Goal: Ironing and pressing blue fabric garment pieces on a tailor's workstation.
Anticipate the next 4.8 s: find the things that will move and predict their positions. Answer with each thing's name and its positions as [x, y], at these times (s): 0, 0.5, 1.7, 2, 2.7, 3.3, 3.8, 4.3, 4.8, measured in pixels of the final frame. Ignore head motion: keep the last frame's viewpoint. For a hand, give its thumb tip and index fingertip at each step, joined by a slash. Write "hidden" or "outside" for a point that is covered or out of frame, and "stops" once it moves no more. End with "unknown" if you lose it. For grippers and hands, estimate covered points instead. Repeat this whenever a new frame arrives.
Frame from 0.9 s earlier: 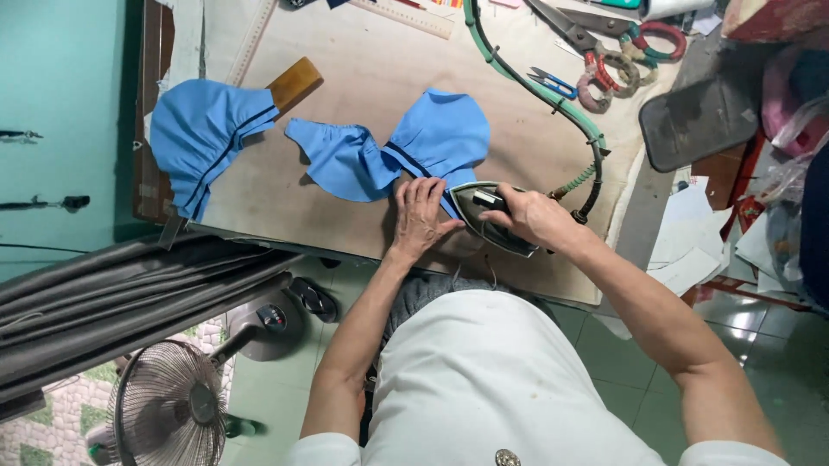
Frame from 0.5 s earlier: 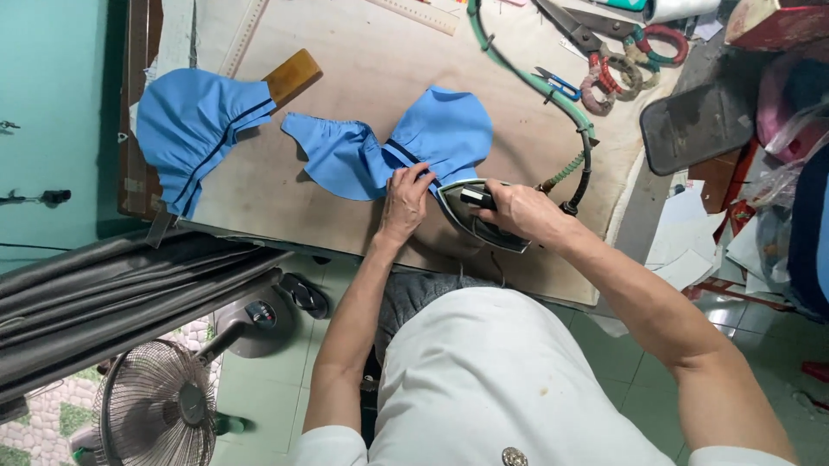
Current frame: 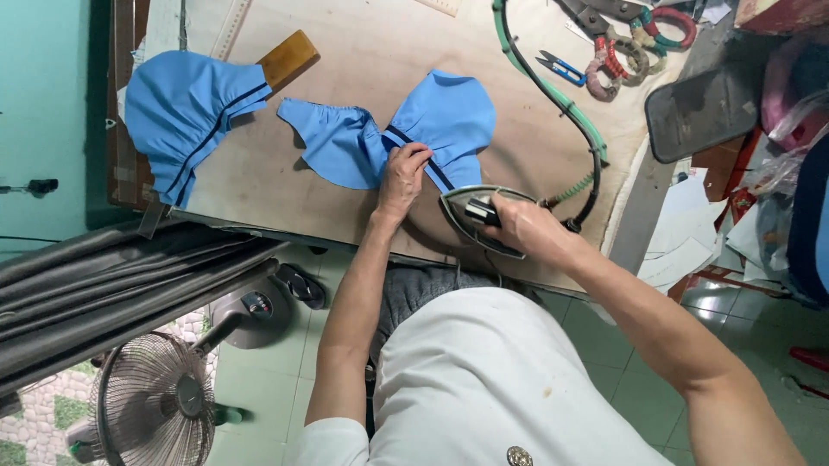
steam iron with black handle: [487, 219] [510, 239] [709, 139] stops
blue gathered sleeve piece with navy stripe: [442, 124] [444, 125] [442, 133] [454, 133] [534, 233] [550, 245] stops
blue gathered sleeve piece with navy stripe: [337, 142] [337, 142] [343, 150] [348, 156] [415, 163] [430, 154] [440, 136] [425, 137] [430, 139]
left hand: [427, 158]/[433, 153] [427, 159]/[434, 154] [364, 136]/[381, 114] [354, 133]/[352, 123] [369, 178]/[385, 154] [410, 111]/[410, 107] [409, 166]/[420, 157] [462, 181]/[469, 171] [472, 189]/[471, 189]
right hand: [484, 232]/[497, 213] [506, 261]/[519, 243] [468, 181]/[493, 151] [496, 179]/[500, 178] [517, 284]/[532, 280] [512, 223]/[524, 209] [485, 191]/[486, 178] [479, 189]/[484, 170] [487, 207]/[482, 197]

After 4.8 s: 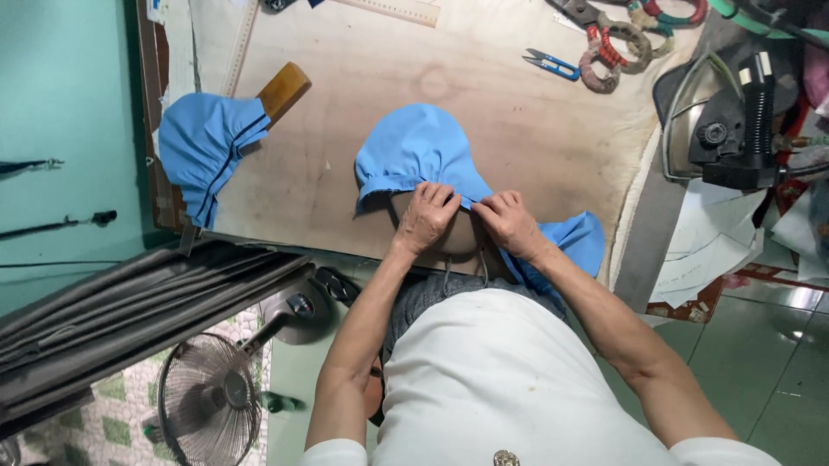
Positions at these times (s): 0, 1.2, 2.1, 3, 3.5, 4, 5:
steam iron with black handle: [723, 124] [723, 124] [723, 112] [517, 216] [497, 190] [484, 188] [479, 188]
blue gathered sleeve piece with navy stripe: [417, 153] [420, 153] [412, 152] [409, 155] [403, 153] stops
left hand: [457, 201]/[458, 201] [473, 208]/[481, 203] [466, 206]/[475, 199] [467, 208]/[461, 194] [453, 204]/[439, 188] [446, 208]/[432, 189] [432, 213]/[426, 197]
right hand: [478, 216]/[473, 207] [485, 228]/[486, 202] [726, 84]/[761, 83] [519, 229]/[526, 206] [499, 208]/[506, 184] [487, 204]/[493, 181] [484, 202]/[487, 181]

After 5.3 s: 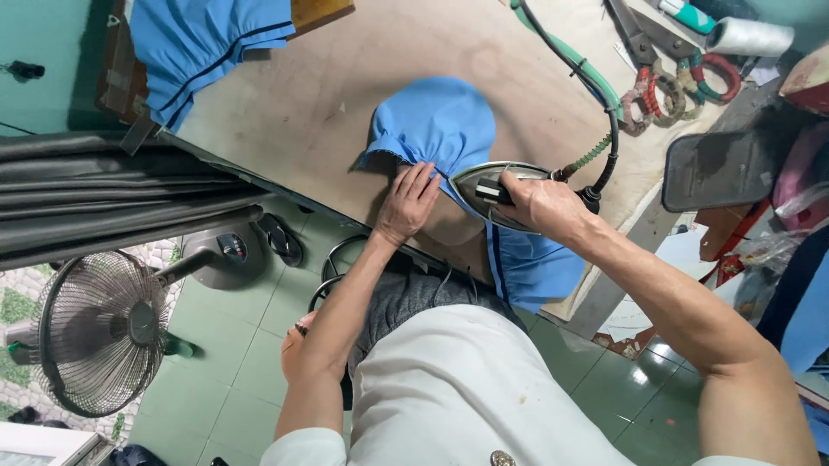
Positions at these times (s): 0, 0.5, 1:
steam iron with black handle: [503, 195] [497, 210] [507, 236]
right hand: [497, 210]/[511, 191] [488, 226]/[504, 207] [504, 258]/[516, 242]

